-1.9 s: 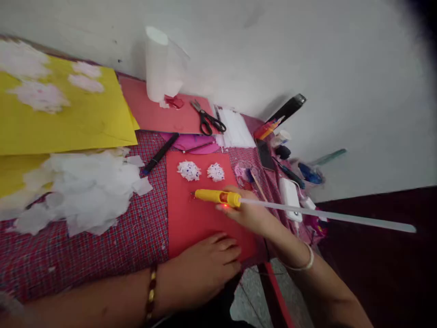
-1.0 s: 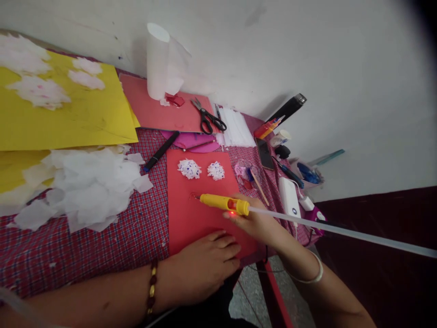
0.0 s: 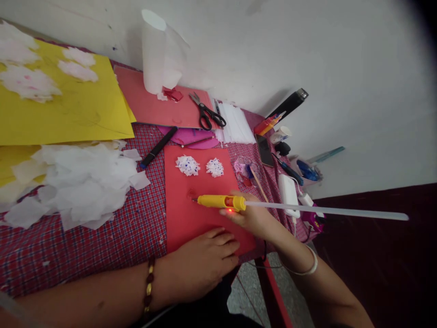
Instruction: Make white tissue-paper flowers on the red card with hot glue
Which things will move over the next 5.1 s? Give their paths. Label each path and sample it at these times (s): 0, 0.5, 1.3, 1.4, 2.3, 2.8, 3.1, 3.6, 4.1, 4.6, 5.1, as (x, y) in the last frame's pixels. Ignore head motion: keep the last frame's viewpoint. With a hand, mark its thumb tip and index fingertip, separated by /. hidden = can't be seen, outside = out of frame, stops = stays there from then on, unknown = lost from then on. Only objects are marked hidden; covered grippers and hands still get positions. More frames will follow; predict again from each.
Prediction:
yellow hot glue gun: (223, 202) (225, 200) (223, 203) (224, 202) (223, 214) (227, 216) (234, 212) (237, 206) (235, 208) (226, 211) (226, 206)
left hand: (231, 276)/(241, 261) (231, 277)/(242, 262) (230, 276)/(241, 261) (230, 277)/(241, 262) (296, 263)/(284, 254) (289, 266)/(286, 265) (291, 264)/(292, 263) (290, 247)/(292, 237) (235, 254)/(257, 222) (211, 242)/(229, 219) (216, 281)/(219, 276)
right hand: (220, 210)/(227, 209) (221, 208)/(229, 208) (219, 210)/(226, 209) (220, 210)/(226, 208) (224, 223)/(217, 220) (226, 225)/(220, 216) unknown

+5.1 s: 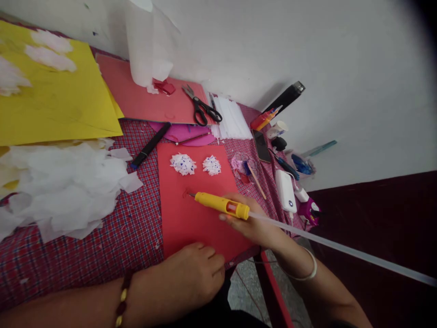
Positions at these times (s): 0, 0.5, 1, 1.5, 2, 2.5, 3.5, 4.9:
left hand: (216, 281)/(219, 277) (214, 281)/(219, 277) (213, 282)/(219, 277) (213, 282)/(217, 279) (213, 281)/(216, 279) (214, 280)/(217, 278) (213, 281)/(216, 280) (227, 288)/(224, 287)

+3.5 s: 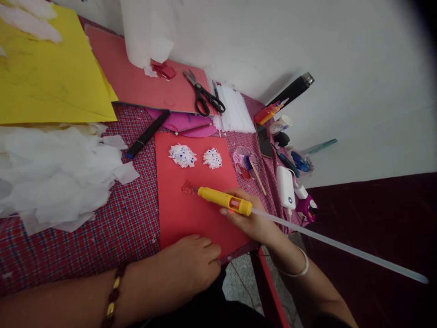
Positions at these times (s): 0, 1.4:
left hand: (210, 275)/(213, 273) (224, 283)/(221, 282)

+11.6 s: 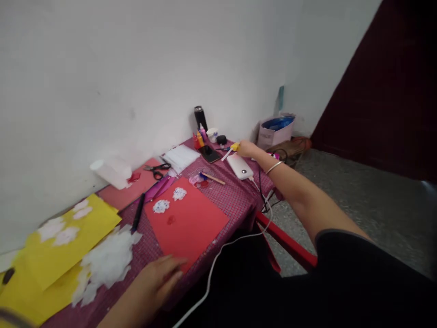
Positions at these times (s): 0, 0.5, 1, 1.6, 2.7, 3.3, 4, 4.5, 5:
yellow hot glue gun: (236, 147) (231, 155) (235, 154) stops
wooden craft stick: (214, 179) (214, 179) (214, 179) (212, 175) (165, 200) (167, 210) stops
left hand: (176, 273)/(187, 269) (163, 258)/(170, 257) (172, 285)/(181, 283) (110, 284)/(119, 283) (142, 207)/(141, 210) (143, 212)/(143, 211) (141, 211)/(142, 212) (139, 215)/(142, 221) (139, 213)/(140, 214)
right hand: (232, 154)/(233, 150) (232, 150)/(232, 150) (221, 191)/(221, 186) (220, 180)/(220, 180) (172, 202)/(176, 209) (174, 213)/(180, 218) (172, 211)/(178, 214) stops

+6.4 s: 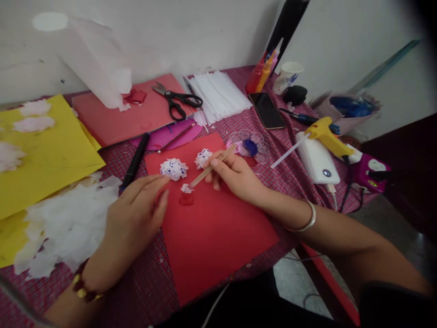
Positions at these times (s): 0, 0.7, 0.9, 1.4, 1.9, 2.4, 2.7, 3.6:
wooden craft stick: (212, 167) (197, 179) (212, 162) (208, 190) (207, 189) (207, 183) (213, 181) (216, 179)
small white tissue piece: hidden hidden hidden hidden (62, 213) (116, 213) (161, 204) (160, 199)
left hand: (164, 195)/(173, 182) (168, 198)/(170, 201) (163, 194)/(169, 196) (104, 213)/(106, 217) (57, 214)/(55, 218) (116, 210)/(111, 221) (166, 203)/(164, 201) (164, 196)/(163, 189)
right hand: (206, 160)/(206, 170) (185, 182)/(187, 192) (208, 151)/(205, 164) (199, 179)/(204, 188) (199, 180)/(203, 187) (203, 176)/(202, 184) (209, 180)/(203, 186) (213, 179)/(202, 187)

